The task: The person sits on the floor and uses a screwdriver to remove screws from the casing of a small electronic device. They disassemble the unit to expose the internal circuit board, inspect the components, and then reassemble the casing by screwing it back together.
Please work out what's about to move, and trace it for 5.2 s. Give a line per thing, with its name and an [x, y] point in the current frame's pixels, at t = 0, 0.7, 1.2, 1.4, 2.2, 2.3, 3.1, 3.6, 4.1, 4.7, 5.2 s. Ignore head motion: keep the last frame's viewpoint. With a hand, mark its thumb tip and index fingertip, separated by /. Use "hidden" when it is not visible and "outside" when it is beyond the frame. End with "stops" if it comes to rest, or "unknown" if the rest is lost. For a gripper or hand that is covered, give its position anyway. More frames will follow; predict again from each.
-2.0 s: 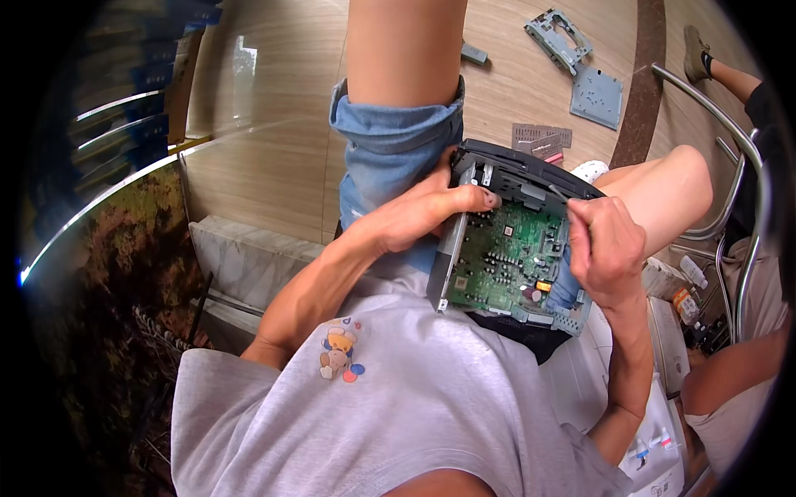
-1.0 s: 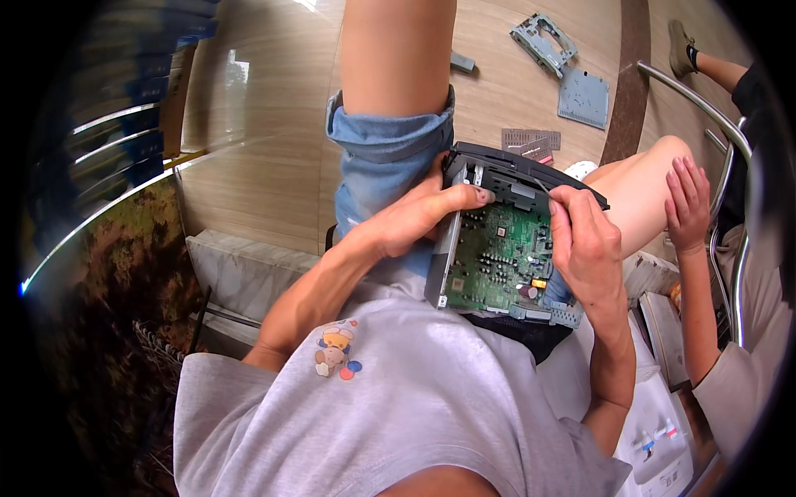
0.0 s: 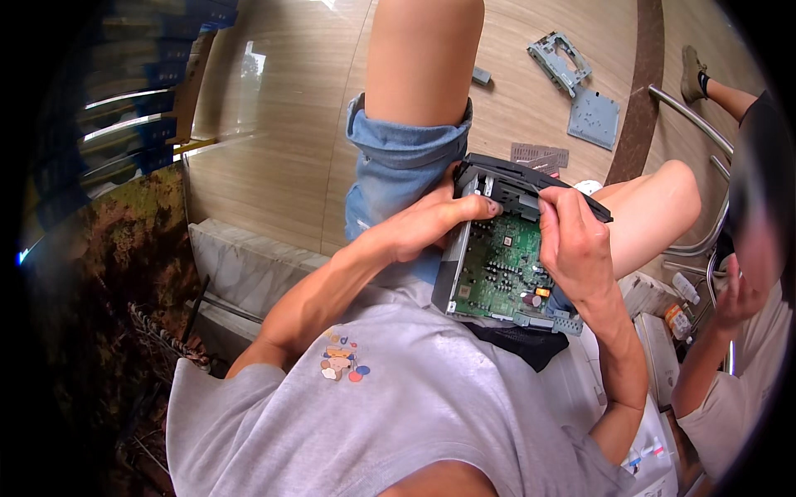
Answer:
car stereo unit with black faceplate: [510, 246] [493, 234] [498, 219] [502, 227] [509, 257] [513, 259] [562, 187] [533, 190] [519, 230] [501, 184] [482, 181]
left hand: [492, 210]/[486, 179] [498, 191]/[472, 155] [499, 172]/[450, 107] [495, 194]/[455, 124] [489, 268]/[485, 247] [495, 265]/[483, 245] [548, 315]/[512, 271] [544, 294]/[505, 278] [502, 304]/[474, 306] [517, 297]/[485, 293] [527, 304]/[496, 296]
right hand: [544, 207]/[546, 197] [531, 196]/[539, 178] [543, 183]/[561, 167] [547, 190]/[564, 170] [517, 182]/[528, 162] [521, 184]/[532, 163] [548, 175]/[563, 154] [543, 187]/[559, 160] [528, 201]/[541, 171] [528, 198]/[544, 159] [535, 199]/[551, 162]

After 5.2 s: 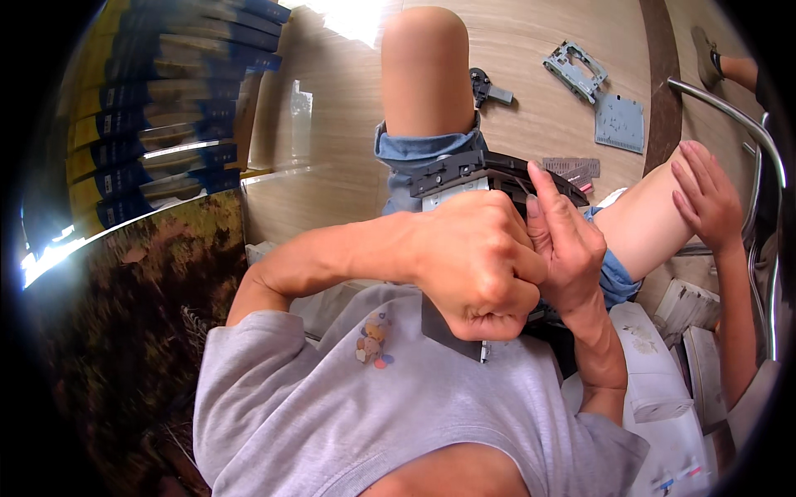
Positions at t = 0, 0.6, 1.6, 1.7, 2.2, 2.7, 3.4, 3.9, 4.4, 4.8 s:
car stereo unit with black faceplate: [466, 184] [470, 190] [544, 205] [551, 208] [552, 223] [545, 226] [552, 239] [554, 243] [548, 245] [543, 240]
green-handled screwdriver: [527, 193] [549, 186] [626, 221] [627, 225] [613, 246] [644, 246] [657, 286] [659, 289] [633, 257] [634, 265]
left hand: [521, 296]/[487, 286] [525, 325]/[507, 303] [556, 350]/[562, 324] [558, 359]/[568, 332] [559, 363]/[559, 333] [559, 355]/[560, 334] [563, 364]/[569, 344] [567, 363]/[568, 347] [562, 364]/[563, 346] [561, 359]/[564, 342]
right hand: [530, 199]/[533, 160] [546, 195]/[558, 147] [612, 237]/[637, 184] [614, 245]/[642, 189] [601, 257]/[622, 221] [641, 247]/[647, 220] [637, 255]/[647, 234] [646, 264]/[653, 250] [637, 260]/[643, 256] [618, 243]/[625, 240]

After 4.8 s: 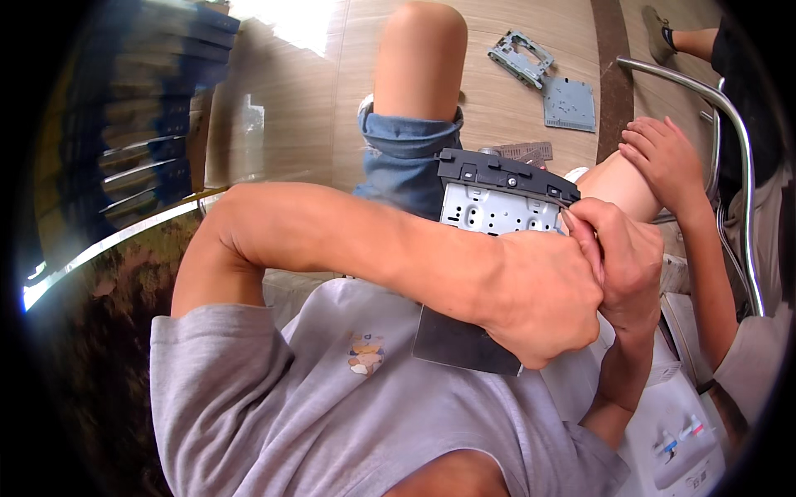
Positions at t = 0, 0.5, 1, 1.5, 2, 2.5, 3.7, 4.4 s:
car stereo unit with black faceplate: [498, 222] [502, 216] [500, 218] [502, 216] [493, 213] [486, 210] [486, 222] [491, 220]
green-handled screwdriver: [595, 236] [600, 235] [597, 242] [576, 209] [592, 239] [570, 224] [599, 246] [574, 209]
left hand: [533, 340]/[533, 323] [538, 331]/[537, 315] [529, 338]/[535, 325] [539, 336]/[537, 316] [537, 327]/[531, 309] [533, 324]/[522, 307] [521, 344]/[520, 328] [524, 342]/[523, 325]
right hand: [575, 216]/[582, 212] [571, 205]/[588, 203] [576, 220]/[589, 211] [581, 216]/[587, 206] [567, 203]/[581, 197] [551, 200]/[560, 197] [590, 238]/[584, 219] [588, 226]/[583, 207]

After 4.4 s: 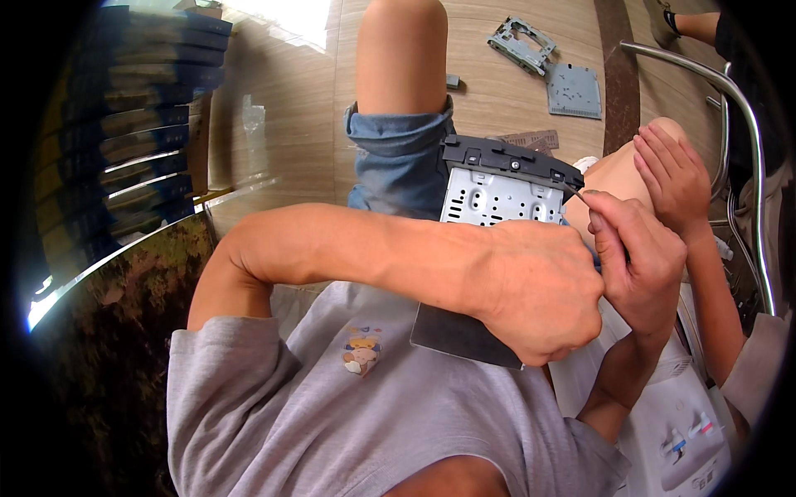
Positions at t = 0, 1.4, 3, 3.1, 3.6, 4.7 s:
car stereo unit with black faceplate: [500, 215] [500, 225] [514, 229] [521, 226] [523, 238] [525, 237]
green-handled screwdriver: [585, 201] [580, 189] [613, 184] [631, 190] [666, 174] [642, 160]
left hand: [538, 338]/[537, 320] [547, 338]/[545, 323] [558, 339]/[555, 321] [563, 334]/[560, 316] [559, 346]/[566, 335] [561, 346]/[566, 333]
right hand: [599, 218]/[594, 199] [595, 197]/[597, 192] [609, 169]/[604, 148] [616, 177]/[611, 156] [649, 185]/[648, 159] [624, 152]/[629, 120]

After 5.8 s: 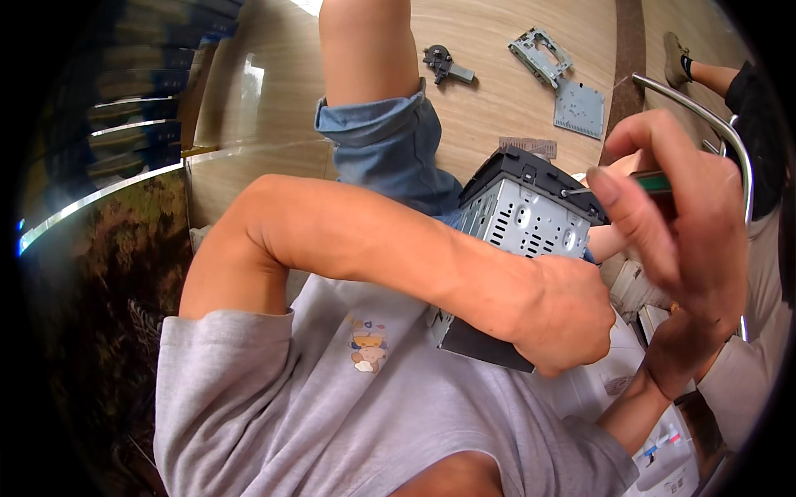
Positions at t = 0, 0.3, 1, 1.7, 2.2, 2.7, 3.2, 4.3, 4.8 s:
green-handled screwdriver: [644, 184] [637, 161] [638, 184] [648, 194] [652, 173] [647, 189] [646, 185] [657, 173] [664, 194]
right hand: [637, 173]/[625, 153] [626, 153]/[626, 134] [623, 176]/[622, 151] [621, 168]/[626, 148] [622, 171]/[634, 149] [625, 180]/[632, 146] [632, 174]/[642, 156] [642, 183]/[652, 168] [644, 178]/[650, 186]

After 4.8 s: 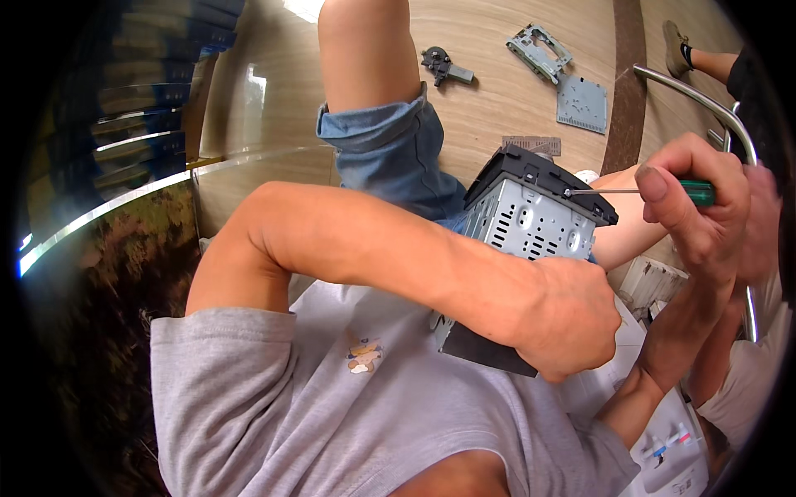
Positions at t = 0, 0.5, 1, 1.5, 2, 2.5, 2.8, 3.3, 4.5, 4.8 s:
car stereo unit with black faceplate: [527, 245] [532, 243] [529, 246] [505, 237] [493, 210] [501, 226] [504, 229] [503, 221] [512, 241] [516, 239]
green-handled screwdriver: [665, 191] [659, 189] [645, 172] [607, 149] [611, 234] [659, 199] [648, 173] [519, 165] [622, 115] [639, 129]
left hand: [548, 356]/[552, 344] [552, 352]/[555, 340] [550, 352]/[554, 340] [535, 340]/[526, 326] [532, 321]/[521, 311] [541, 335]/[532, 317] [541, 339]/[533, 319] [545, 334]/[534, 317] [534, 354]/[536, 336] [535, 351]/[538, 333]
right hand: [643, 175]/[651, 183] [636, 176]/[647, 168] [628, 195]/[630, 135] [585, 142]/[597, 116] [625, 225]/[618, 214] [653, 197]/[650, 169] [638, 154]/[636, 137] [533, 172]/[549, 163] [635, 163]/[617, 114] [660, 157]/[644, 113]

